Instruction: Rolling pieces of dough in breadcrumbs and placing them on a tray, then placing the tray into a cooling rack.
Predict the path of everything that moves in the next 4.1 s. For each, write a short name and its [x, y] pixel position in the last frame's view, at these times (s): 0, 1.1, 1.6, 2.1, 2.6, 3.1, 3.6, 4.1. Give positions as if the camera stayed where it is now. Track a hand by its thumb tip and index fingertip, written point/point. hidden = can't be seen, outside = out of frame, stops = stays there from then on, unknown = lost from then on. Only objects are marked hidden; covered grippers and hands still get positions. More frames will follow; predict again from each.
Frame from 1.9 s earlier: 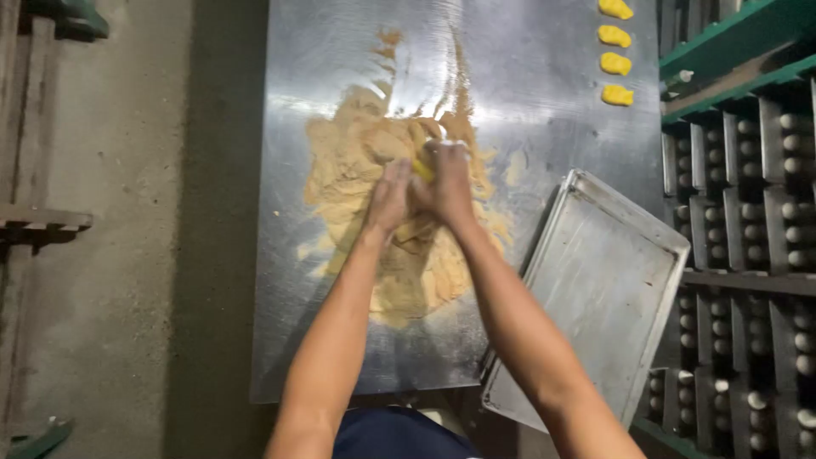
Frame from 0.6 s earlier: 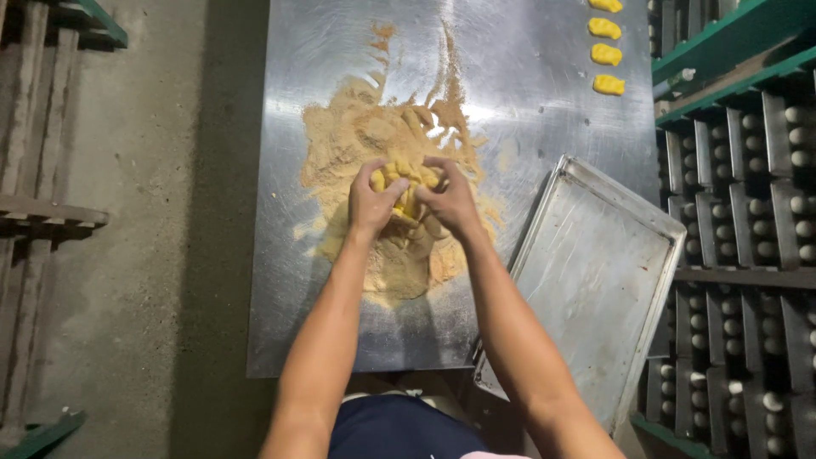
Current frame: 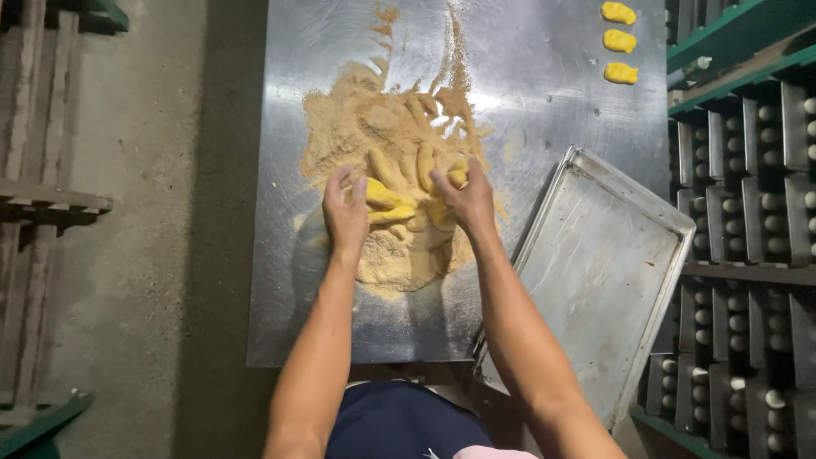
left hand: [362, 179]/[349, 166] [411, 242]/[414, 224] [416, 263]/[416, 233] [429, 260]/[404, 212] [443, 262]/[429, 244] [423, 216]/[378, 190] [399, 169]/[375, 165] [422, 155]/[418, 154]
right hand: [433, 174]/[449, 176] [449, 229]/[447, 233] [428, 266]/[432, 258] [439, 256]/[453, 226] [452, 246]/[460, 226] [435, 205]/[453, 182] [475, 162]/[482, 150] [441, 162]/[453, 141]

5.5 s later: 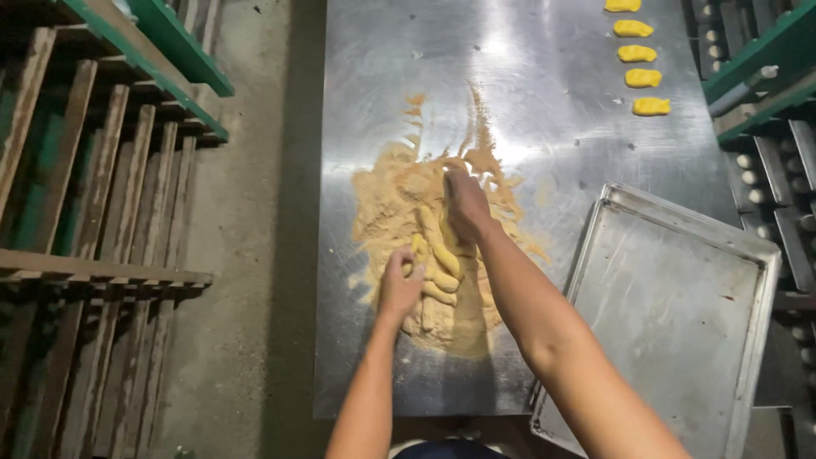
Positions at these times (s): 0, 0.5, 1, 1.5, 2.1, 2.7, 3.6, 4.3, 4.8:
yellow dough roll: hidden hidden hidden hidden hidden hidden hidden [456, 345] [443, 388]
left hand: [420, 267]/[410, 256] [440, 214]/[418, 205] [428, 246]/[408, 230] [399, 274]/[388, 258] [327, 243]/[363, 227] [358, 278]/[363, 269] [451, 294]/[450, 280] [431, 324]/[429, 306] [356, 388]/[358, 370]
right hand: [450, 180]/[449, 169] [446, 224]/[448, 198] [461, 254]/[472, 234] [466, 268]/[477, 249] [426, 276]/[432, 250] [487, 278]/[509, 261] [473, 304]/[486, 279] [449, 363]/[458, 346] [433, 405]/[442, 386]

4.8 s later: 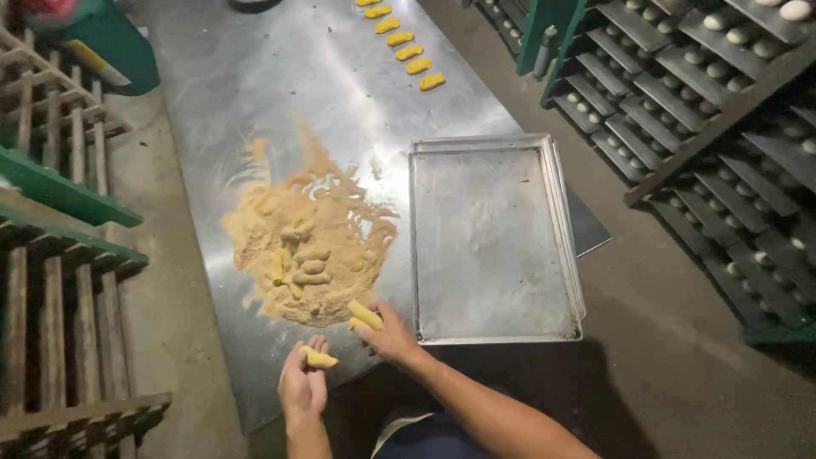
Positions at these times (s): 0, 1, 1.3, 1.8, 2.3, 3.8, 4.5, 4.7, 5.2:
yellow dough roll: [320, 360] [419, 235] [444, 172] [439, 161] [445, 221] stops
yellow dough roll: [365, 315] [498, 212] [473, 161] [476, 172] [473, 172] [489, 217] stops
yellow dough roll: [356, 325] [489, 219] [495, 203] [505, 180] [491, 178] [519, 222] stops
yellow dough roll: hidden hidden hidden hidden hidden hidden [256, 310] [255, 313] [291, 285]
yellow dough roll: hidden hidden hidden hidden hidden hidden [288, 282] [270, 301] [272, 281]
left hand: [302, 352]/[304, 341] [419, 225]/[414, 224] [442, 166]/[430, 166] [467, 179]/[461, 160] [462, 179]/[459, 162] [318, 337]/[308, 321] [297, 304]/[287, 295] [280, 304]/[274, 295] [317, 284]/[314, 277]
right hand: [356, 326]/[364, 314] [492, 216]/[500, 207] [470, 166]/[476, 156] [503, 180]/[507, 167] [492, 179]/[496, 167] [362, 265]/[351, 252] [344, 278]/[343, 257] [328, 299]/[326, 281] [326, 283]/[325, 272]

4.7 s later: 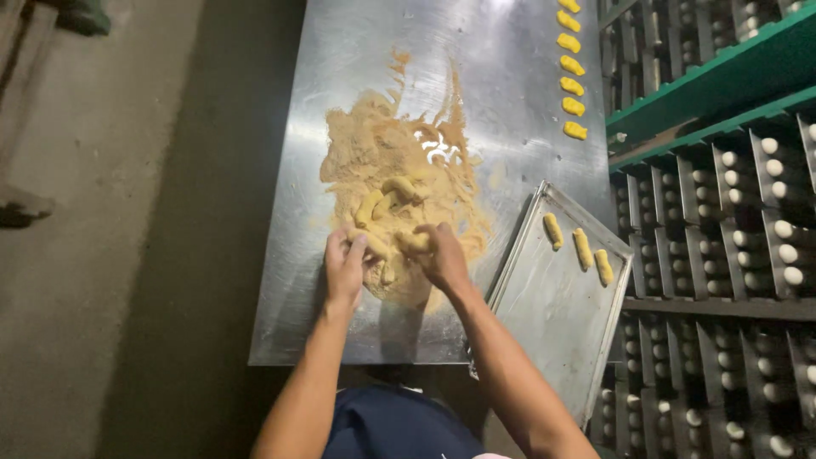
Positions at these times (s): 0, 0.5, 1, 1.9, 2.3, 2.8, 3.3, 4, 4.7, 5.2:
yellow dough roll: [371, 244] [399, 225] [430, 247] [578, 199] [528, 276] stops
yellow dough roll: [414, 240] [427, 223] [451, 239] [609, 203] [534, 201] stops
yellow dough roll: hidden hidden hidden hidden [630, 215] [650, 205] [587, 196] stops
yellow dough roll: hidden hidden hidden hidden hidden hidden hidden hidden [432, 244] [384, 236]
left hand: [364, 239]/[357, 226] [400, 231]/[393, 222] [414, 234]/[409, 224] [536, 193]/[526, 184] [525, 203]/[515, 192] unknown
right hand: [415, 252]/[419, 232] [424, 236]/[422, 224] [442, 255]/[438, 232] [578, 221]/[584, 207] [590, 222]/[598, 207] [610, 214]/[619, 205] [583, 241]/[584, 223] [413, 166]/[424, 163] [433, 239]/[427, 233] [386, 248]/[398, 236]

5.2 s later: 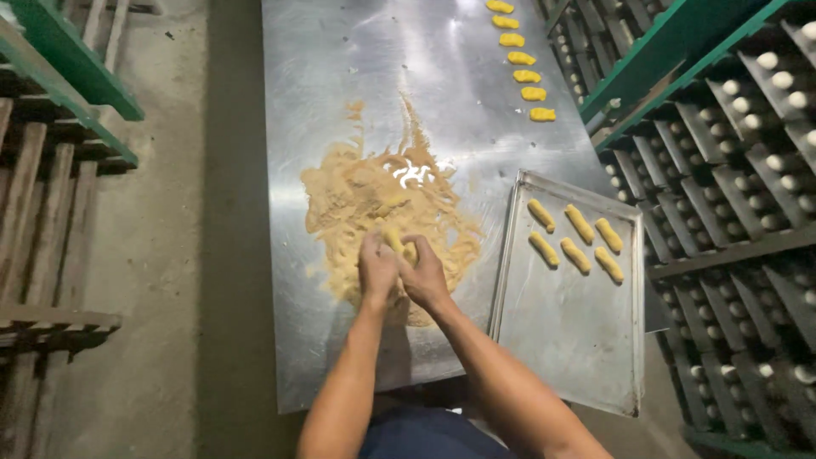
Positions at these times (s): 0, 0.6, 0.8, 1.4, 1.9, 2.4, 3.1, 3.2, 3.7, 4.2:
yellow dough roll: hidden [398, 249] [469, 220] [475, 200] [492, 215] stops
yellow dough roll: [395, 242] [485, 241] [525, 222] [507, 204] [515, 212] [524, 220] stops
yellow dough roll: hidden [496, 253] [533, 238] [525, 226] [533, 197] [553, 219] stops
left hand: [385, 251]/[377, 230] [406, 251]/[394, 240] [465, 214]/[453, 206] [468, 194]/[455, 182] [504, 201]/[507, 195] [486, 206]/[490, 184] [341, 329]/[338, 315] [344, 327]/[339, 313] [344, 304]/[337, 297] [368, 275]/[362, 263]
right hand: [402, 252]/[411, 239] [476, 251]/[477, 244] [518, 232]/[520, 227] [513, 223]/[521, 214] [531, 206]/[538, 195] [554, 208]/[558, 198] [460, 262]/[455, 235] [417, 267]/[419, 232] [421, 244]/[424, 233] [401, 241]/[407, 224]

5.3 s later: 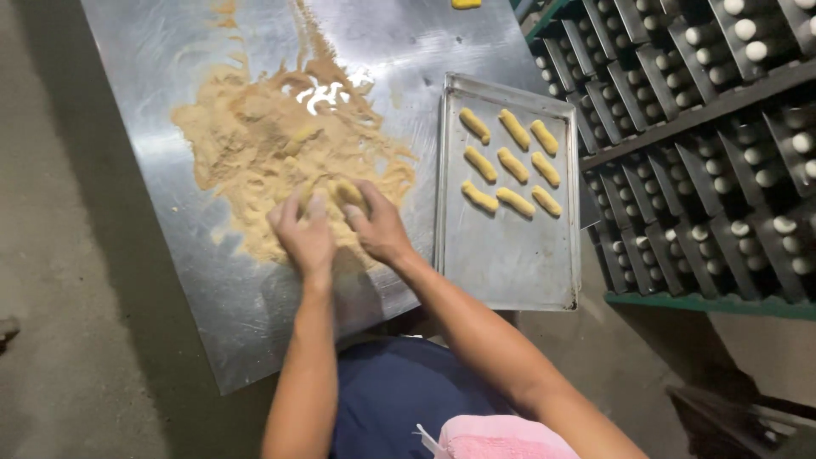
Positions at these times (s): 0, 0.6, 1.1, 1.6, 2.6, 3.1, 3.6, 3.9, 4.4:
yellow dough roll: [306, 199] [480, 235] [491, 228] [481, 220] [472, 214] [482, 235] [482, 235] hidden hidden
yellow dough roll: [347, 194] [528, 235] [524, 232] [517, 235] [517, 235] [517, 235] [517, 235] hidden hidden
yellow dough roll: hidden hidden [524, 229] [547, 231] [540, 233] [550, 238] hidden hidden hidden
yellow dough roll: [303, 133] [303, 133] [303, 133] [303, 133] [303, 133] [303, 133] [303, 133] [303, 133] [313, 147]
left hand: [317, 200]/[303, 192] [471, 230]/[464, 218] [469, 233]/[459, 212] [456, 239]/[460, 211] [449, 230]/[449, 197] [460, 230]/[461, 198] [380, 257]/[374, 233] [271, 289]/[261, 271] [287, 224]/[264, 206]
right hand: [347, 207]/[349, 185] [527, 253]/[525, 233] [529, 243]/[528, 225] [546, 240]/[553, 224] [538, 242]/[547, 231] [548, 247]/[557, 238] [542, 252]/[550, 234] [354, 203]/[343, 145] [321, 172]/[328, 147]

